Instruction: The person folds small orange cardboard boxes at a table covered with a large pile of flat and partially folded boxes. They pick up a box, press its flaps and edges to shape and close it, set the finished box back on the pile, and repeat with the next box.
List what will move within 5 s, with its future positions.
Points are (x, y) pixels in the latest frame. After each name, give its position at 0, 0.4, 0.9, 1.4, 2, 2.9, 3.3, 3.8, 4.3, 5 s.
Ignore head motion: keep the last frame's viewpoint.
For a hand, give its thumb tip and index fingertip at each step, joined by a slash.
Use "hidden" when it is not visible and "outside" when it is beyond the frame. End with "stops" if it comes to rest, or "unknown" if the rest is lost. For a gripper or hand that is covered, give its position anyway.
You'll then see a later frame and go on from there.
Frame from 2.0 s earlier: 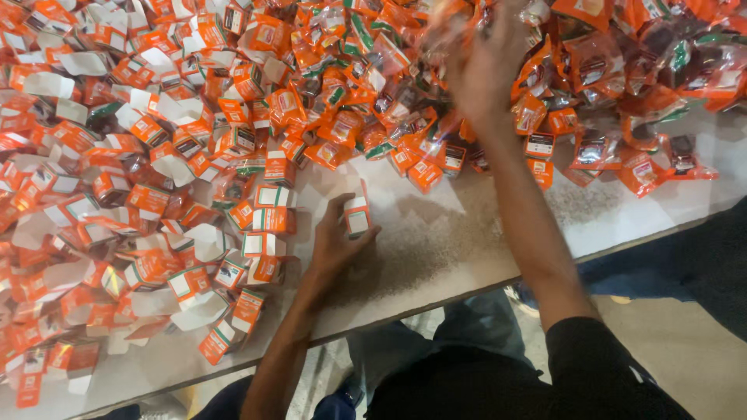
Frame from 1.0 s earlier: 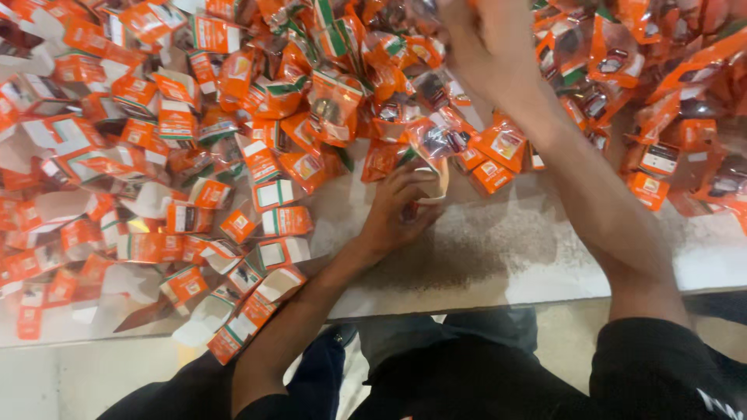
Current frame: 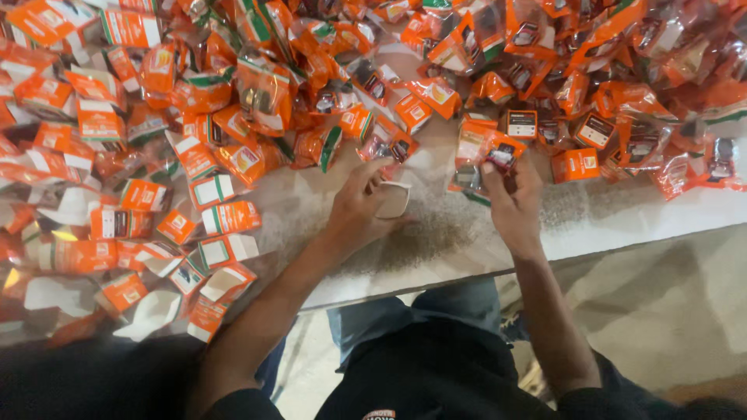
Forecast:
small orange cardboard box: (390, 199) (418, 199) (424, 190) (426, 184) (420, 179) (416, 179) (413, 191) (413, 192) (427, 194) (553, 161)
small orange cardboard box: hidden hidden hidden hidden hidden hidden hidden (347, 162) (347, 162) (369, 208)
orange and clear plastic packet: (473, 175) (464, 201) (430, 192) (426, 193) hidden hidden hidden hidden hidden hidden
left hand: (412, 222)/(395, 195) (423, 220)/(422, 179) (432, 224)/(419, 159) (427, 214)/(431, 166) (425, 212)/(427, 159) (402, 210)/(414, 181) (399, 208)/(408, 192) (411, 210)/(411, 199) (406, 224)/(415, 211) (376, 218)/(369, 207)
right hand: (486, 163)/(486, 150) (474, 206)/(473, 187) (440, 227)/(430, 200) (434, 201)/(429, 182) (426, 207)/(425, 182) (432, 201)/(420, 182) (432, 213)/(425, 190) (428, 203)/(422, 191) (427, 218)/(428, 207) (378, 173)/(362, 140)

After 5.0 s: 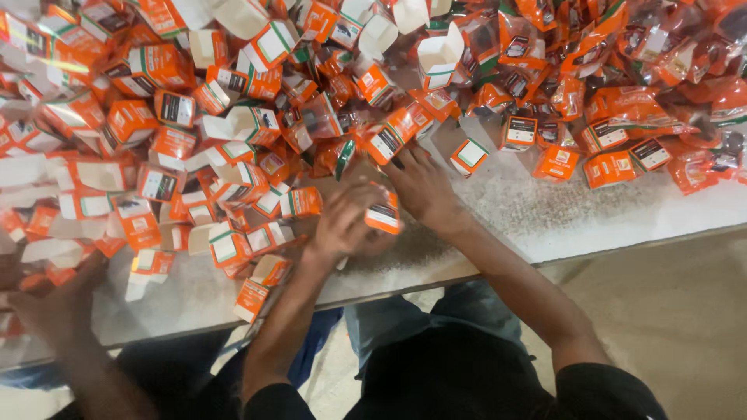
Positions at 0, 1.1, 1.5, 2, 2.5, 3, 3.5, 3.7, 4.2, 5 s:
small orange cardboard box: (383, 212) (438, 218) (436, 219) (432, 215) (430, 201) (428, 196) (430, 201) (428, 206) (427, 205) (515, 191)
left hand: (390, 222)/(383, 210) (444, 248)/(445, 184) (445, 245)/(448, 182) (449, 235)/(442, 175) (429, 216)/(412, 178) (420, 218)/(426, 189) (415, 223)/(424, 203) (421, 225)/(420, 214) (421, 221)/(426, 206) (410, 187)/(392, 137)
right hand: (393, 183)/(378, 153) (453, 237)/(444, 215) (448, 265)/(438, 228) (440, 215)/(437, 198) (431, 228)/(434, 194) (431, 225)/(437, 201) (433, 225)/(429, 203) (439, 221)/(448, 212) (438, 216)/(434, 204) (512, 213)/(518, 200)

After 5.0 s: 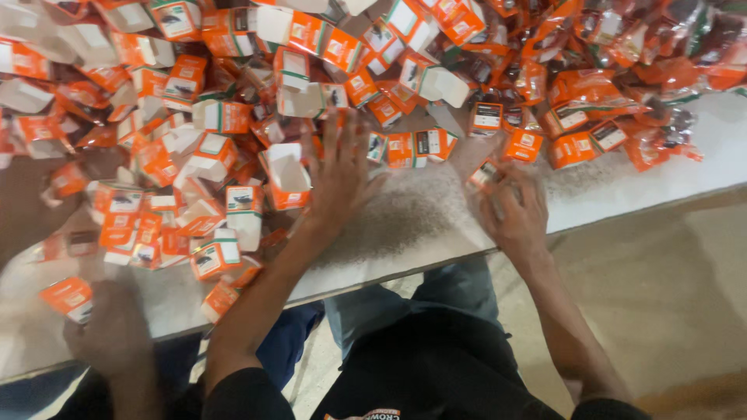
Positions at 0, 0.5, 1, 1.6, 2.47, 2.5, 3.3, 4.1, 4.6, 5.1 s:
small orange cardboard box: (522, 146) (545, 138) hidden hidden hidden hidden hidden hidden hidden hidden
small orange cardboard box: (484, 175) (530, 176) (647, 109) (631, 125) stops
small orange cardboard box: hidden hidden hidden hidden (473, 67) (477, 68) (508, 110) (430, 214) (433, 218) (442, 215)
orange packet with green edge: hidden hidden hidden (539, 90) (474, 172) (474, 171) (514, 173) (517, 205) (457, 223) (445, 214)
left hand: (383, 176)/(362, 126) (540, 200)/(552, 124) (660, 126)/(646, 55) (510, 268)/(523, 254) (434, 77)/(443, 61) (436, 77)/(444, 63) (472, 148)/(489, 133) (441, 242)/(424, 198) (438, 242)/(424, 203) (452, 244)/(434, 203)
right hand: (483, 197)/(488, 183) (546, 170)/(639, 127) (642, 83)/(716, 30) (522, 126)/(559, 88) (481, 175)/(493, 159) (481, 174)/(494, 159) (509, 148)/(543, 119) (552, 181)/(539, 168) (461, 238)/(477, 217) (465, 256)/(452, 215)

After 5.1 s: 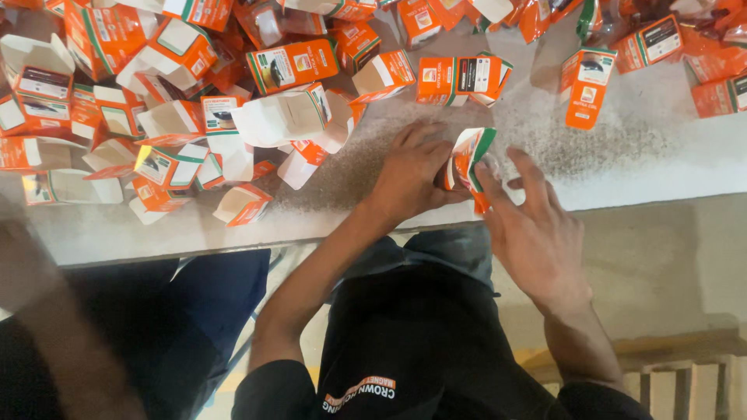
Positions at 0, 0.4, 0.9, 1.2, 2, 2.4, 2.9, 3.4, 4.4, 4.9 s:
small orange cardboard box: (462, 163) (461, 161) (467, 157) (461, 154) (460, 155) (459, 157) (453, 150) (447, 144) (446, 154) (443, 153)
orange packet with green edge: (470, 167) (464, 163) (469, 163) (462, 161) (455, 162) (457, 158) hidden hidden hidden hidden
left hand: (466, 198)/(456, 148) (466, 198)/(459, 141) (471, 195)/(457, 148) (466, 196)/(454, 141) (461, 187)/(447, 131) (451, 187)/(445, 148) (445, 175)/(451, 154) (442, 169)/(433, 163) (438, 178)/(439, 156) (435, 175)/(430, 167)
right hand: (482, 219)/(479, 170) (461, 201)/(462, 170) (480, 183)/(478, 162) (474, 184)/(468, 166) (441, 211)/(457, 156) (450, 186)/(482, 150) (457, 180)/(459, 156) (452, 163)/(459, 156) (448, 173)/(445, 150) (445, 171)/(445, 160)

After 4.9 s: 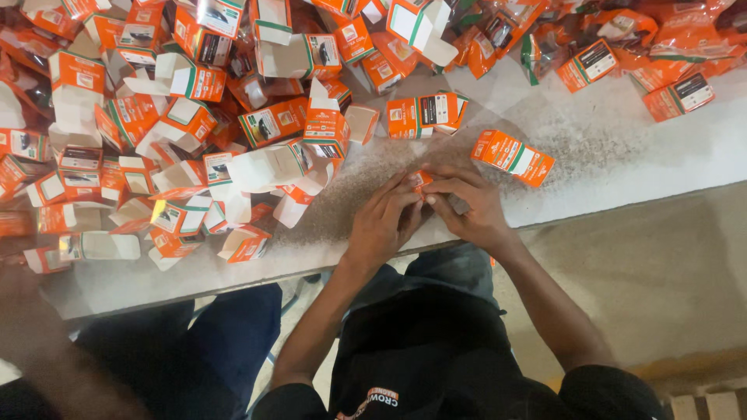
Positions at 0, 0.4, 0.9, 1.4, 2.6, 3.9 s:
small orange cardboard box: (421, 182) (414, 191) (468, 235) (655, 92) stops
small orange cardboard box: (512, 157) (512, 157) (512, 157) (484, 181) (412, 201) (418, 199)
orange packet with green edge: hidden hidden hidden hidden (488, 161) (421, 195)
left hand: (420, 203)/(413, 195) (413, 222)/(405, 214) (433, 195)/(458, 166) (450, 203)/(467, 165) (422, 214)/(400, 178) (426, 216)/(406, 178)
right hand: (428, 198)/(426, 188) (425, 217)/(420, 205) (473, 255)/(474, 238) (487, 203)/(496, 159) (495, 166)/(502, 158) (413, 242)/(418, 193)

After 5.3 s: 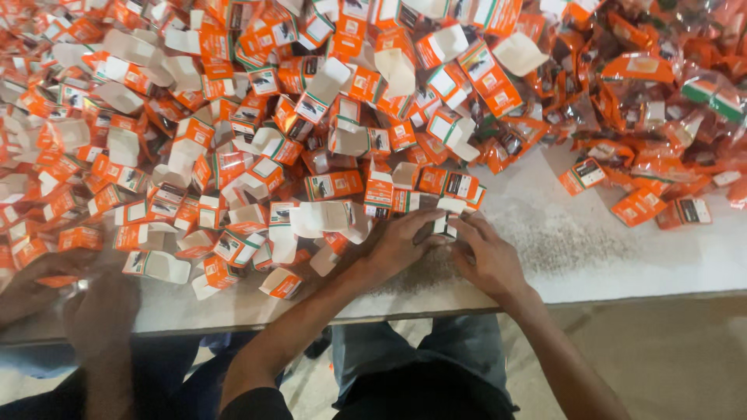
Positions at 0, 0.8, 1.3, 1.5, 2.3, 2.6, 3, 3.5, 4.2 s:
small orange cardboard box: (442, 226) (445, 230) (443, 229) (445, 232) (571, 198) stops
small orange cardboard box: hidden hidden hidden hidden hidden (474, 207) (487, 264) (470, 270) (467, 272)
left hand: (441, 241)/(443, 214) (431, 242)/(437, 233) (431, 245)/(432, 236) (431, 250)/(434, 240) (434, 286)/(448, 278) (429, 267)/(444, 241) (452, 261)/(465, 224) (455, 278)/(464, 266) (453, 292)/(465, 277)
right hand: (455, 248)/(452, 219) (457, 248)/(451, 226) (447, 244)/(451, 235) (446, 249)/(450, 240) (478, 219)/(490, 187) (467, 225)/(483, 198) (481, 281)/(500, 256) (466, 288)/(485, 263) (476, 291)/(478, 280)

